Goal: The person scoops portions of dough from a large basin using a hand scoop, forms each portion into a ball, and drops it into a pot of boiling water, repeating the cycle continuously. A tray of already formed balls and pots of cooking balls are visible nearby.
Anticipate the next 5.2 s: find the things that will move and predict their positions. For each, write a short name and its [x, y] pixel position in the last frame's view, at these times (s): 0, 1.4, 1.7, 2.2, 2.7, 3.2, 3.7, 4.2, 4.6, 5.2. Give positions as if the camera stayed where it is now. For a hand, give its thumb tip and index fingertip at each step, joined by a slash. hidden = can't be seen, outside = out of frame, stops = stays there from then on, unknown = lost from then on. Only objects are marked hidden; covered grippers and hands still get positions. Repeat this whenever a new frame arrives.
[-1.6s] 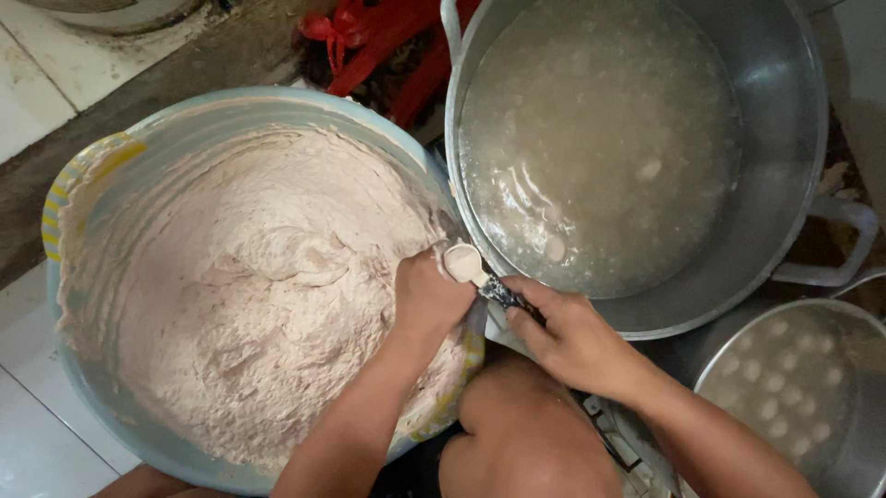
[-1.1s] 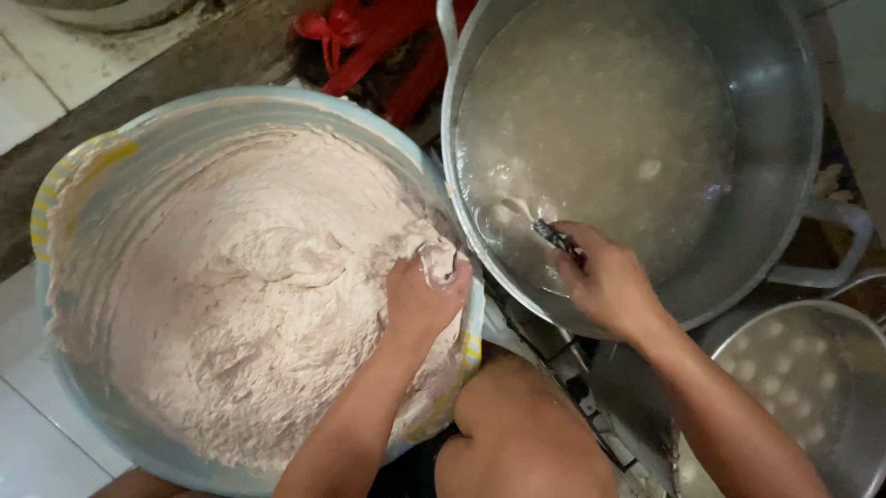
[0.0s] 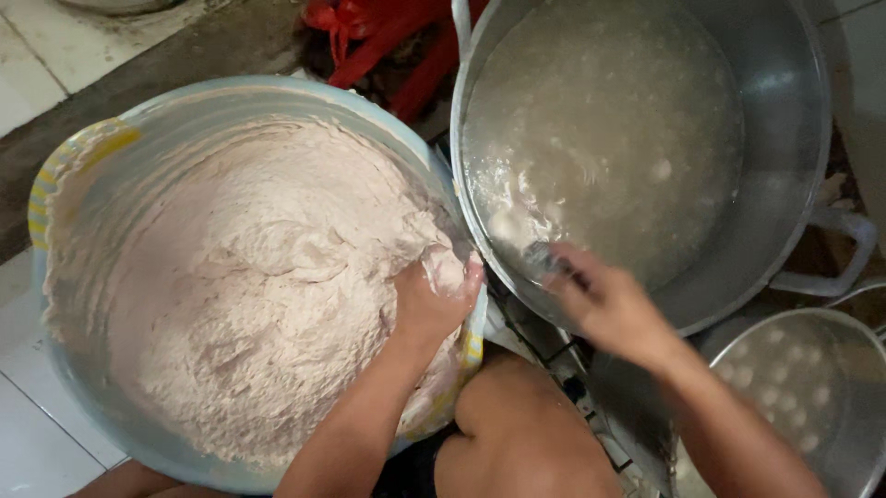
small white scoop with black handle: [537, 253] [519, 232] [481, 271] [531, 194] [483, 250] [527, 202] [489, 238] [552, 127] [489, 237] [538, 155]
left hand: [474, 264]/[456, 262] [463, 248]/[441, 240] [465, 246]/[454, 246] [463, 246]/[447, 243] [459, 246]/[444, 242] [462, 243]/[444, 239] [425, 222]/[408, 234] [436, 185]/[410, 183] [456, 234]/[439, 229] [458, 234]/[444, 224]
right hand: [555, 279]/[553, 244] [540, 254]/[536, 230] [509, 295]/[496, 262] [543, 227]/[540, 198] [515, 274]/[502, 243] [543, 234]/[537, 198] [518, 262]/[499, 228] [561, 152]/[566, 124] [515, 266]/[506, 235] [551, 182]/[548, 149]

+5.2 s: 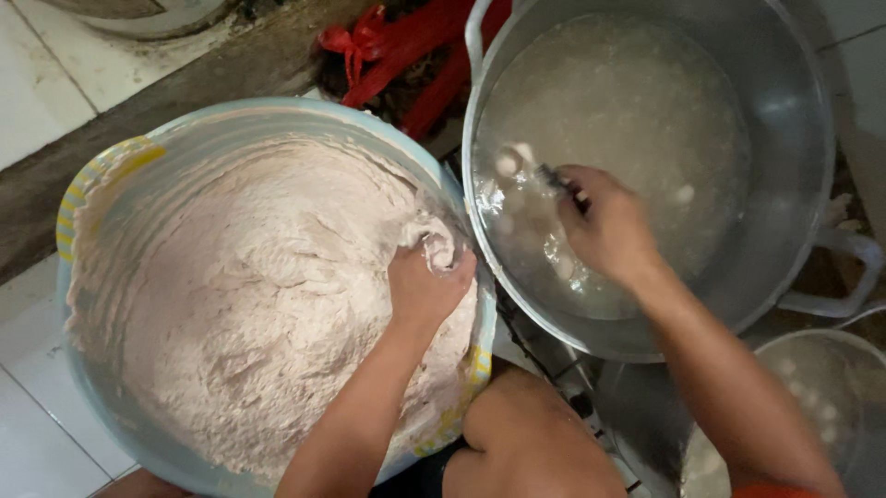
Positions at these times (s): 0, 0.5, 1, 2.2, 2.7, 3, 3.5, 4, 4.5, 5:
small white scoop with black handle: [545, 174] [485, 273] [591, 191] [645, 216] [536, 278] [501, 302] [598, 246] [507, 312] [616, 245] [536, 306]
left hand: [466, 250]/[453, 240] [470, 252]/[461, 244] [475, 262]/[460, 258] [311, 129]/[273, 158] [479, 280]/[466, 270] [482, 286]/[472, 275] [481, 281]/[464, 275] [486, 291]/[477, 282] [471, 305]/[439, 272] [488, 295]/[472, 286]
right hand: [559, 201]/[556, 168] [511, 297]/[497, 262] [599, 229]/[593, 190] [649, 243]/[653, 210] [563, 308]/[556, 277] [523, 334]/[515, 292] [607, 283]/[609, 243] [528, 344]/[518, 298] [622, 278]/[623, 237] [570, 331]/[557, 301]

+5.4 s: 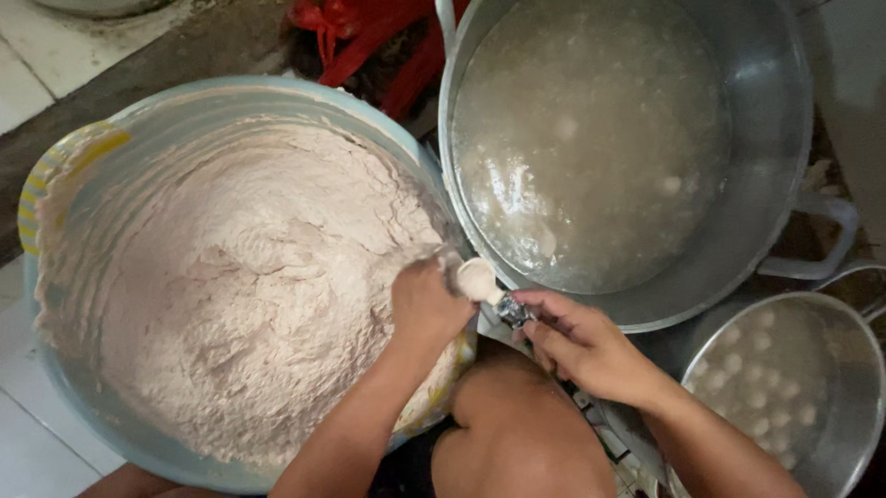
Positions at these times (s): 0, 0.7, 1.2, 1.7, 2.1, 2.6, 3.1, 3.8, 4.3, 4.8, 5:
small white scoop with black handle: [503, 303] [517, 290] [501, 296] [603, 228] [532, 283] [534, 289] [535, 288] [609, 273] [508, 311] [597, 222] [607, 215]
left hand: [473, 281]/[458, 269] [456, 273]/[443, 264] [464, 285]/[420, 265] [457, 283]/[421, 269] [478, 280]/[457, 276] [473, 275]/[457, 278] [483, 283]/[465, 282] [480, 284]/[466, 274] [492, 293]/[480, 284] [457, 289]/[401, 263] [467, 292]/[423, 257]
right hand: [533, 328]/[514, 297] [545, 317]/[531, 283] [527, 320]/[508, 288] [620, 256]/[626, 228] [568, 302]/[557, 278] [561, 315]/[545, 288] [563, 314]/[552, 280] [611, 298]/[611, 264] [532, 337]/[516, 303] [599, 254]/[609, 220] [616, 244]/[626, 216]

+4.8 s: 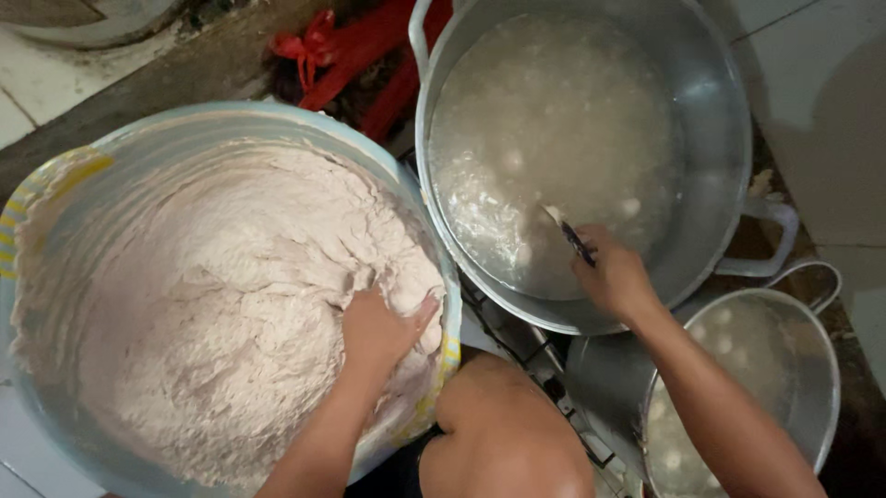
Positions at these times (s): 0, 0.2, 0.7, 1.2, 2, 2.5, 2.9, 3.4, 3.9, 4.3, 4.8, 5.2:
small white scoop with black handle: [569, 232] [578, 226] [493, 299] [551, 280] [509, 295] [532, 283] [481, 308] [558, 171] [504, 268] [480, 287] [508, 264] [476, 289]
left hand: [439, 300]/[383, 278] [449, 303]/[405, 271] [462, 297]/[444, 276] [455, 289]/[429, 280] [454, 297]/[438, 295] [462, 292]/[444, 296] [453, 297]/[440, 283] [370, 256]/[330, 264] [450, 276]/[432, 269] stops
right hand: [573, 262]/[580, 230] [588, 252]/[596, 225] [521, 325]/[506, 298] [569, 309]/[561, 280] [537, 323]/[520, 289] [556, 307]/[547, 280] [505, 327]/[484, 305] [555, 191]/[561, 153] [533, 282]/[521, 259] [511, 309]/[495, 281] [530, 285]/[519, 258] [503, 305]/[484, 278]

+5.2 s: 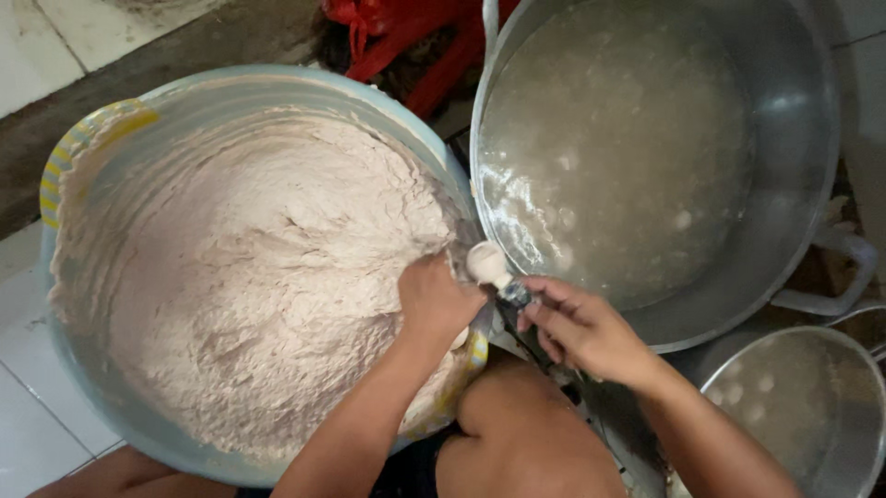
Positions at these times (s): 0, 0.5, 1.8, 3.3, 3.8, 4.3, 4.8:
small white scoop with black handle: [509, 289] [585, 233] [522, 239] [554, 195] [514, 264] [508, 231] [596, 125]
left hand: [484, 273]/[465, 266] [481, 267]/[466, 268] [473, 246]/[456, 243] [479, 259]/[455, 252] [479, 257]/[463, 250] [369, 253]/[317, 267] [460, 268]/[405, 241]
right hand: [536, 309]/[519, 278] [590, 267]/[587, 231] [554, 255]/[542, 227] [567, 231]/[558, 189] [545, 290]/[531, 252] [528, 244]/[508, 235] [593, 145]/[606, 115]

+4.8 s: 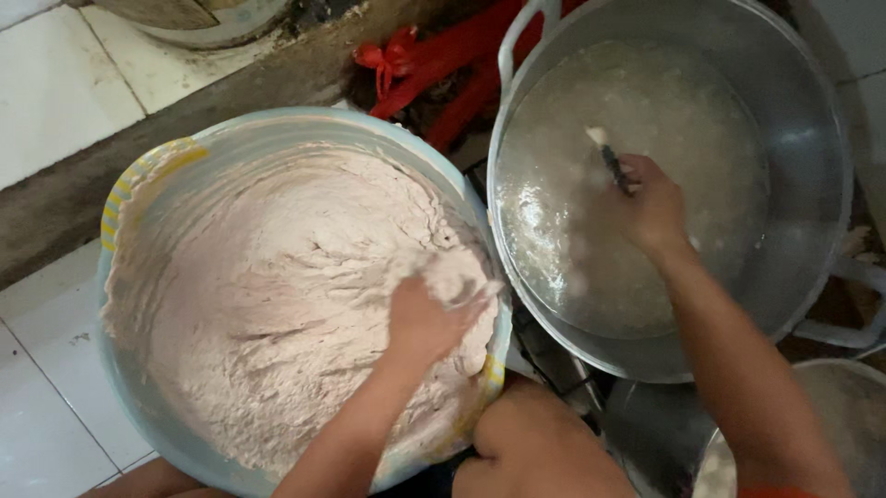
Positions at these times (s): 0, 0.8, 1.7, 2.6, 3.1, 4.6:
small white scoop with black handle: [609, 156] [516, 282] [520, 274] [532, 280] [598, 206] [276, 349]
left hand: [477, 293]/[424, 266] [488, 277]/[463, 272] [491, 280]/[466, 273] [501, 276]/[471, 267] [497, 265]/[477, 257] [462, 265]/[456, 270]
right hand: [606, 176]/[619, 147] [544, 308]/[529, 276] [547, 300]/[530, 267] [567, 296]/[546, 268] [608, 240]/[602, 213] [476, 412]/[433, 334]

